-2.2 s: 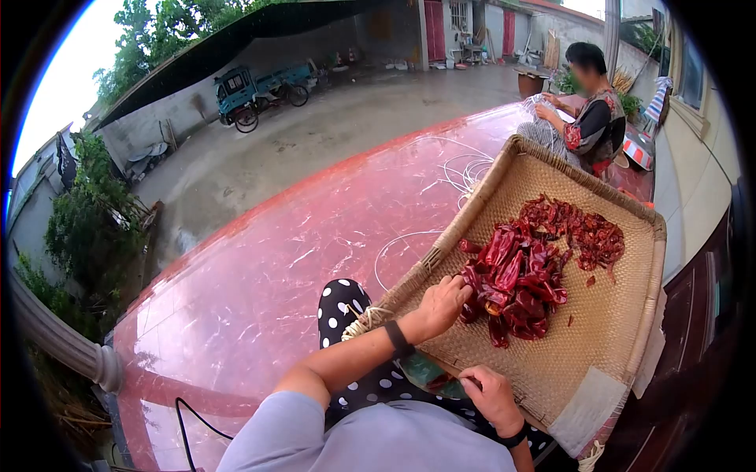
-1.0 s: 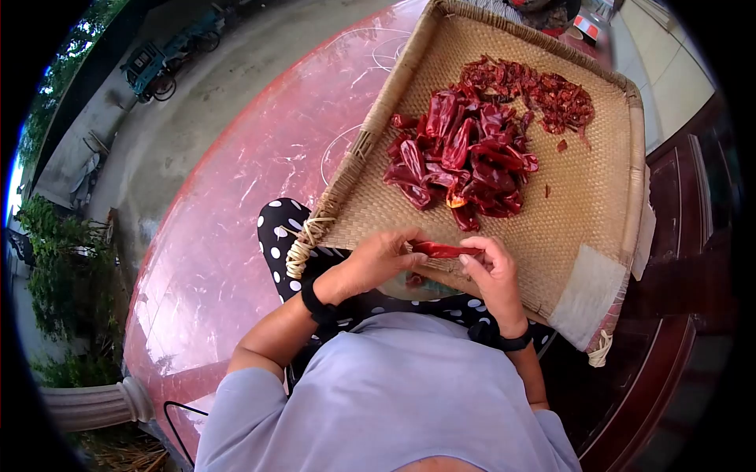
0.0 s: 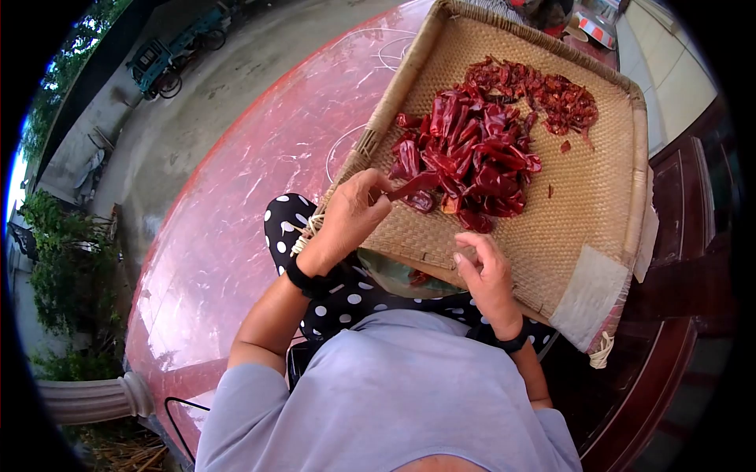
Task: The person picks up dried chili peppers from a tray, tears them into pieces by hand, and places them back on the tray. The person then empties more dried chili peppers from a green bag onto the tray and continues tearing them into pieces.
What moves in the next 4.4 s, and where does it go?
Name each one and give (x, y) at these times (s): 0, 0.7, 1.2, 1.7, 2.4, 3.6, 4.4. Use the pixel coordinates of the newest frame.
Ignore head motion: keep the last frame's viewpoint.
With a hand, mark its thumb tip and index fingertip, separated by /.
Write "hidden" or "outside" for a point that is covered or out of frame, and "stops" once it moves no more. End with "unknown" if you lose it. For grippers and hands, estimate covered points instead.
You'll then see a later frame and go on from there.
dried red chili pepper: (413, 185) (435, 286) hidden hidden hidden hidden hidden
dried red chili pepper: hidden hidden hidden (474, 225) (461, 236) hidden hidden
left hand: (382, 199)/(385, 189) (412, 228)/(429, 212) (416, 217)/(422, 211) (404, 301)/(412, 298) (415, 301)/(426, 286) (414, 298)/(424, 288) (459, 252)/(467, 228)
right hand: (458, 260)/(460, 235) (440, 291)/(434, 279) (471, 250)/(474, 230) (479, 234)/(483, 218) (459, 252)/(468, 236) (500, 219)/(503, 185) (495, 236)/(497, 218)

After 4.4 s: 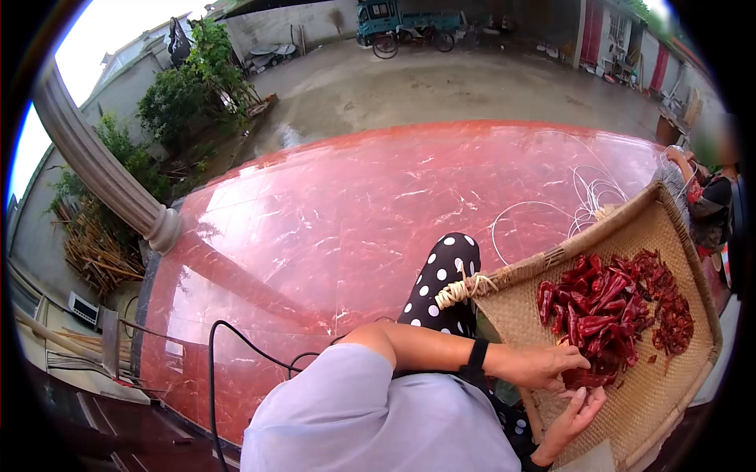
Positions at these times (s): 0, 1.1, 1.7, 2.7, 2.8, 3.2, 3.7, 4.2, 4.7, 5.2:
dried red chili pepper: hidden hidden hidden (570, 363) (568, 367) (542, 384) (510, 384) hidden hidden hidden
left hand: (561, 384)/(577, 372) (492, 372)/(511, 373) (543, 384)/(559, 373) (488, 385)/(505, 381) (485, 389)/(499, 386) (530, 387)/(548, 375) (505, 383)/(516, 377) (491, 373)/(496, 368) (509, 383)/(521, 381) (547, 356)/(552, 352)
right hand: (583, 390)/(591, 379) (574, 390)/(593, 378) (571, 389)/(573, 384) (565, 379)/(572, 374) (567, 385)/(573, 380) (549, 392)/(551, 389) (553, 371)/(567, 354) (545, 358)/(565, 335) (543, 351)/(562, 328) (555, 359)/(576, 338)

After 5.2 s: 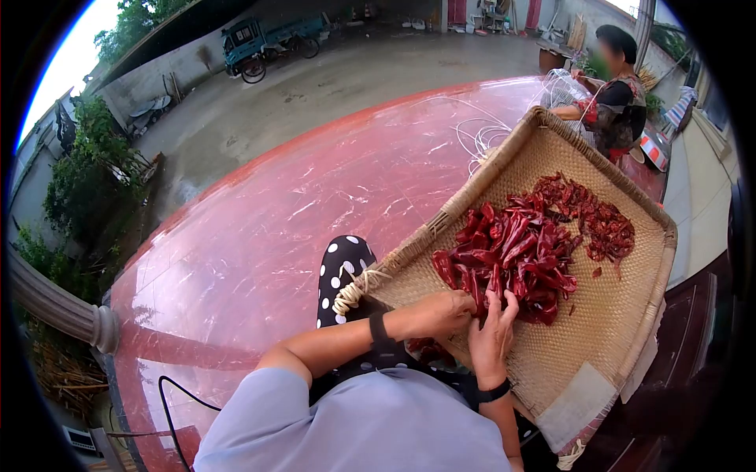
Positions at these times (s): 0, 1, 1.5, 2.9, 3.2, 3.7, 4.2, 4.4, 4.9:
dried red chili pepper: hidden (496, 311) (513, 309) hidden hidden hidden hidden hidden hidden
dried red chili pepper: hidden hidden hidden (519, 290) (519, 290) (516, 308) (439, 349) hidden hidden
dried red chili pepper: (444, 268) (444, 268) (444, 268) (444, 268) (444, 268) (444, 268) (444, 268) (444, 268) (456, 284)
left hand: (468, 320)/(472, 314) (478, 304)/(478, 301) (427, 348)/(432, 344) (429, 357)/(441, 352) (441, 349)/(454, 347) (467, 321)/(473, 297) (428, 352)/(436, 345) (428, 352)/(437, 343) (442, 285)/(459, 273)
right hand: (481, 318)/(492, 291) (505, 318)/(504, 307) (526, 318)/(526, 311) (520, 321)/(521, 312) (516, 305)/(529, 283) (522, 320)/(526, 306) (474, 337)/(475, 323) stops

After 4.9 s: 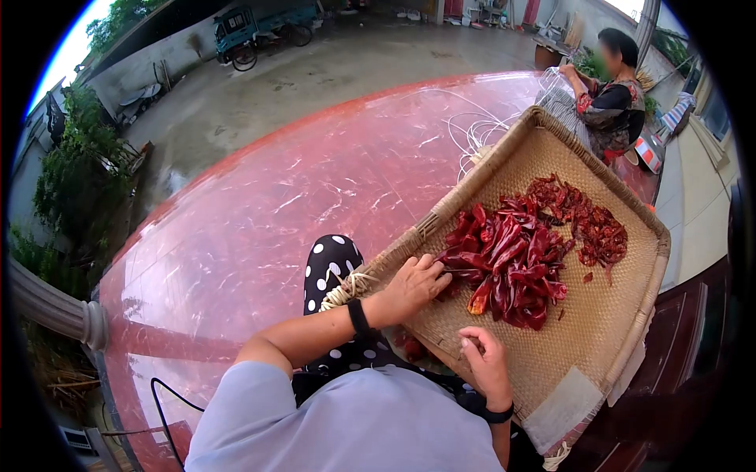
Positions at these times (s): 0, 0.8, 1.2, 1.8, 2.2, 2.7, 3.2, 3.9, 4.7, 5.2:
dried red chili pepper: (443, 290) (466, 320) (459, 321) (439, 362) hidden hidden hidden hidden hidden hidden
dried red chili pepper: hidden hidden hidden (448, 309) (458, 336) (444, 366) hidden hidden hidden hidden
thin dried red chili pepper: hidden (454, 280) (454, 280) (454, 280) (454, 280) (454, 280) (454, 288) (445, 361) hidden hidden
orange-tipped dried chili pepper: (481, 296) (481, 296) (481, 296) (481, 296) (481, 296) (481, 296) (481, 296) (481, 296) (491, 303) (456, 359)
left hand: (430, 289)/(448, 277) (452, 328)/(461, 310) (444, 328)/(453, 314) (442, 317)/(452, 301) (455, 341)/(463, 333) (450, 309)/(456, 296) (442, 312)/(450, 298) (445, 332)/(461, 321) (474, 326)/(482, 320) (441, 312)/(452, 310)
right hand: (464, 343)/(462, 333) (472, 330)/(476, 315) (477, 332)/(478, 321) (440, 366)/(444, 356) (473, 346)/(478, 332) (442, 369)/(447, 360) (442, 375)/(446, 369) (456, 368)/(464, 354) (479, 350)/(493, 333) (461, 361)/(467, 353)

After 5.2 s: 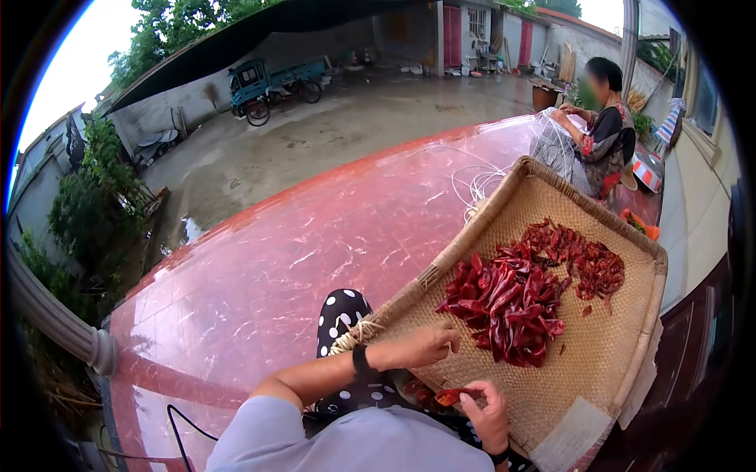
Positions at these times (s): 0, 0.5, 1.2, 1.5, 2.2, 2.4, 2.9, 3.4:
dried red chili pepper: hidden hidden hidden hidden hidden (471, 301) (491, 333) (486, 370)
left hand: (442, 354)/(452, 352) (452, 313)/(469, 300) (463, 367)/(465, 357) (464, 351)/(466, 345) (459, 313)/(465, 300) (467, 312)/(466, 294) (488, 342)/(495, 333) (484, 329)/(481, 319)
right hand: (461, 397)/(466, 390) (442, 404)/(444, 393) (481, 377)/(493, 360) (483, 386)/(493, 371) (438, 414)/(439, 401) (439, 412)/(439, 399) (486, 380)/(494, 369) (494, 383)/(496, 377)

